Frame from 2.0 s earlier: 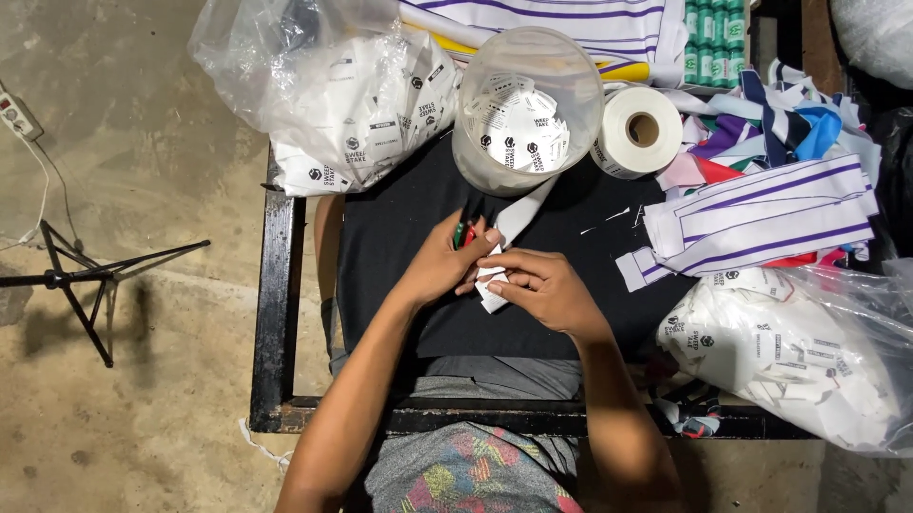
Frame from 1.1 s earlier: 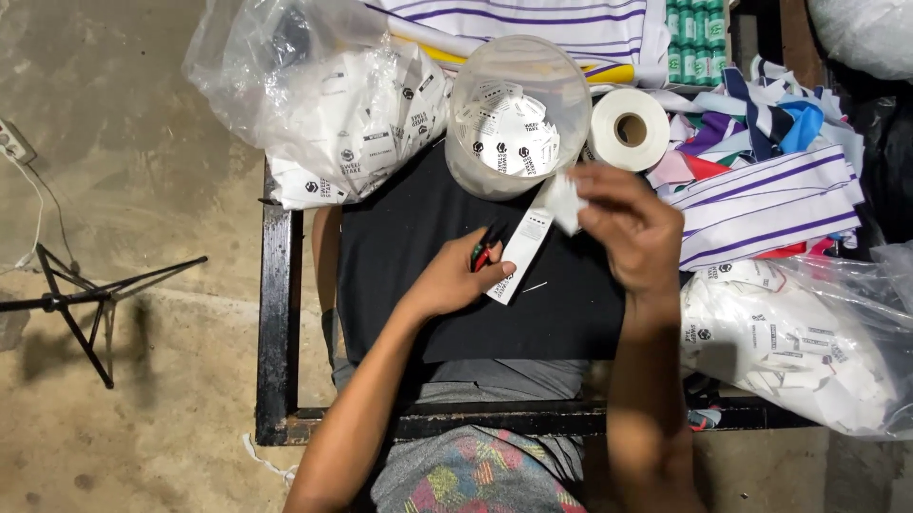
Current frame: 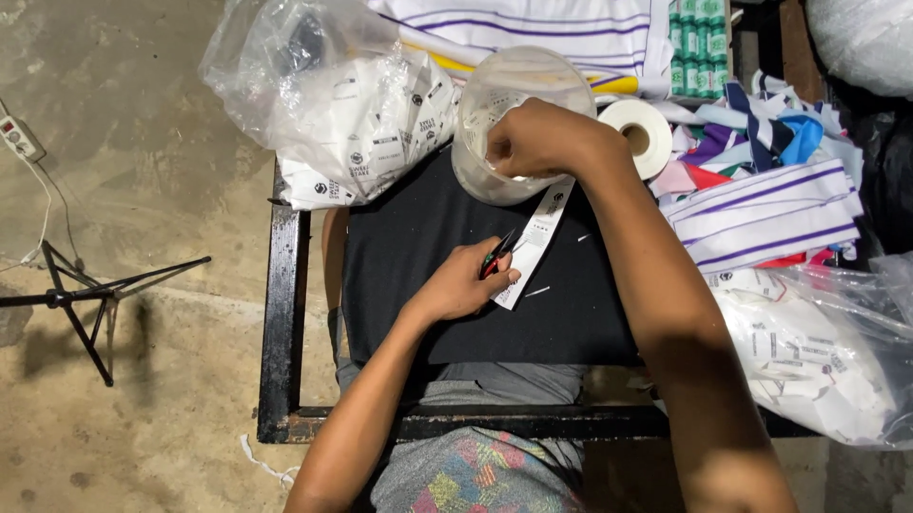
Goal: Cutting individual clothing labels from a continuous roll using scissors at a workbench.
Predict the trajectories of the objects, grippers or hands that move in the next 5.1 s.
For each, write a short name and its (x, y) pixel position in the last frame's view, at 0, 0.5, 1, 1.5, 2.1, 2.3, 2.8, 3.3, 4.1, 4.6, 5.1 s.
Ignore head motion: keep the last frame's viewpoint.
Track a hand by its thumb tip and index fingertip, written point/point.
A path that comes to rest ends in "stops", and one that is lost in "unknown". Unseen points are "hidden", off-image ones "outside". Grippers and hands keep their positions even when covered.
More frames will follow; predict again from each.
red and green thread snips: (496, 255) (497, 256) (498, 257) (497, 308) (488, 290) (455, 261) (467, 239) (490, 242) (496, 267) stops
long printed label strip: (535, 242) (536, 243) (537, 243) (540, 263) (529, 252) (531, 254) (518, 246) (537, 243) (543, 250) (540, 257) (540, 259)
cut white clothing label: (502, 154) (512, 155) (523, 158) stops
left hand: (518, 272)/(494, 276) (516, 272)/(495, 277) (512, 278)/(502, 275) (503, 342)/(490, 332) (509, 325)/(506, 319) (484, 279)/(476, 283) (509, 252)/(479, 257) (485, 227)/(496, 269) (514, 271)/(519, 275) stops
right hand: (511, 165)/(507, 175) (523, 144)/(526, 144) (610, 199)/(611, 179) (619, 212)/(645, 178) (535, 244)/(530, 237) (536, 256)/(533, 239) (521, 259)/(543, 241) (543, 262)/(531, 244) (545, 266)/(535, 248) (539, 269)/(529, 250) (534, 272)/(523, 251)

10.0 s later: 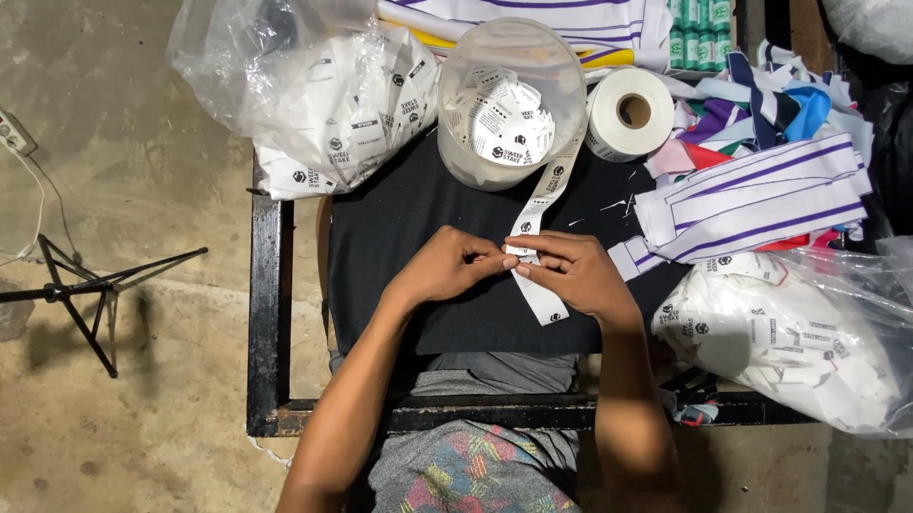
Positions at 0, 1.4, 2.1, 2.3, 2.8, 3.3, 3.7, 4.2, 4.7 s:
red and green thread snips: (485, 256) (484, 256) (484, 255) (483, 255) (478, 249) (465, 228) (479, 237) (484, 257) (486, 271)
long printed label strip: (525, 248) (524, 243) (522, 242) (520, 237) (540, 212) (527, 212) (526, 218) (528, 219) (528, 234)
cut white clothing label: hidden hidden hidden hidden (532, 292) (523, 293) (567, 256) (502, 113) (515, 124)
left hand: (510, 262)/(507, 275) (512, 259)/(511, 270) (513, 259)/(504, 274) (515, 258)/(504, 274) (501, 248)/(494, 269) (502, 238)/(483, 236) (498, 250)/(490, 251) (492, 273)/(485, 274) (488, 299)/(483, 295)
right hand: (515, 270)/(503, 239) (525, 264)/(516, 239) (521, 262)/(512, 236) (520, 262)/(512, 236) (526, 262)/(520, 229) (515, 270)/(506, 244) (555, 193)/(563, 173) (503, 62)/(480, 65) (632, 77)/(612, 68)

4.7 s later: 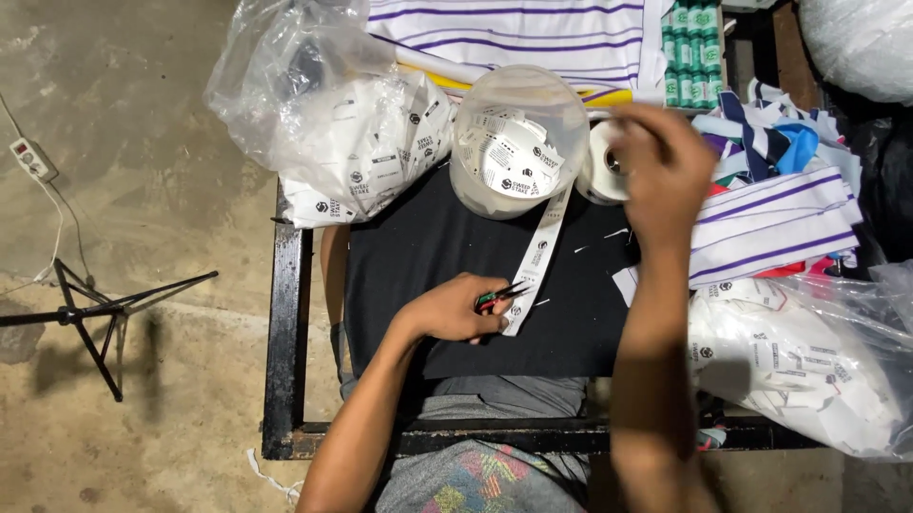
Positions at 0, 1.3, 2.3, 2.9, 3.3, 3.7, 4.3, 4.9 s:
red and green thread snips: (496, 298) (487, 298) (473, 258) (489, 260) (495, 271) stops
left hand: (499, 324)/(495, 320) (512, 334)/(492, 323) (508, 263)/(487, 273) (491, 252)/(501, 276) (503, 275)/(517, 270) stops
right hand: (632, 121)/(613, 113) (542, 268)/(537, 268) (514, 272)/(514, 265) (530, 262)/(527, 247) (525, 268)/(519, 253) (521, 273)/(515, 257) stops

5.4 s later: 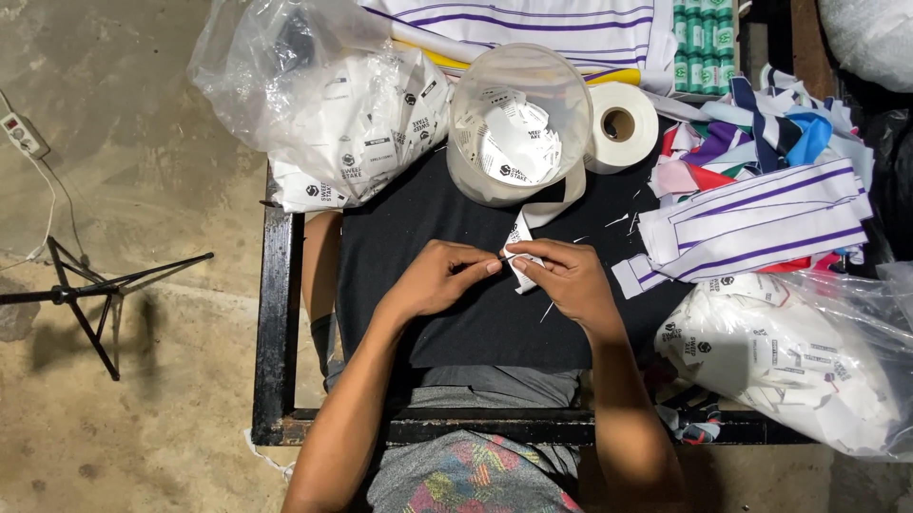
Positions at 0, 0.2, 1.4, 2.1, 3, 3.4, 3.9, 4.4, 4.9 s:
red and green thread snips: (488, 259) (489, 260) (490, 261) (482, 238) (469, 240) (492, 255) (576, 258) (563, 250) (557, 255)
left hand: (499, 264)/(512, 265) (498, 265)/(512, 264) (498, 263)/(511, 264) (480, 229)/(496, 259) (500, 253)/(483, 253) (508, 266)/(499, 272) (502, 272)/(510, 254) (509, 274)/(513, 245) (501, 277)/(505, 254)
right hand: (514, 265)/(507, 248) (514, 265)/(506, 247) (512, 262)/(504, 248) (520, 251)/(516, 241) (520, 252)/(516, 227) (502, 258)/(508, 246) (605, 226)/(599, 228) (561, 243)/(565, 238) (559, 260)/(555, 235)

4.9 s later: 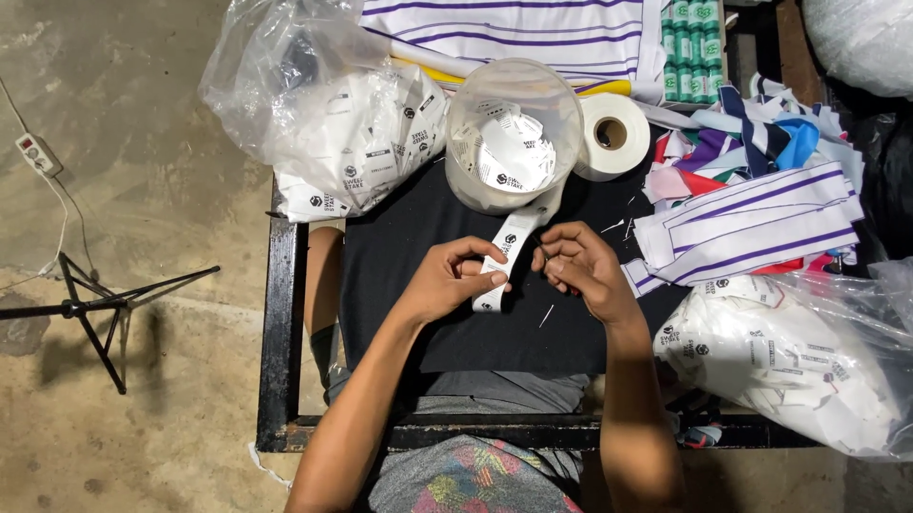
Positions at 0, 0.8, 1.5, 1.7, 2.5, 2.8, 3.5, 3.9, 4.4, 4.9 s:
red and green thread snips: (551, 259) (514, 276) stops
long printed label strip: (505, 254) (489, 264) (488, 258) (492, 258) stops
right hand: (553, 263)/(548, 240) (519, 284)/(503, 269) (525, 278)/(510, 275) (525, 277)/(512, 273) (524, 273)/(508, 271) stops

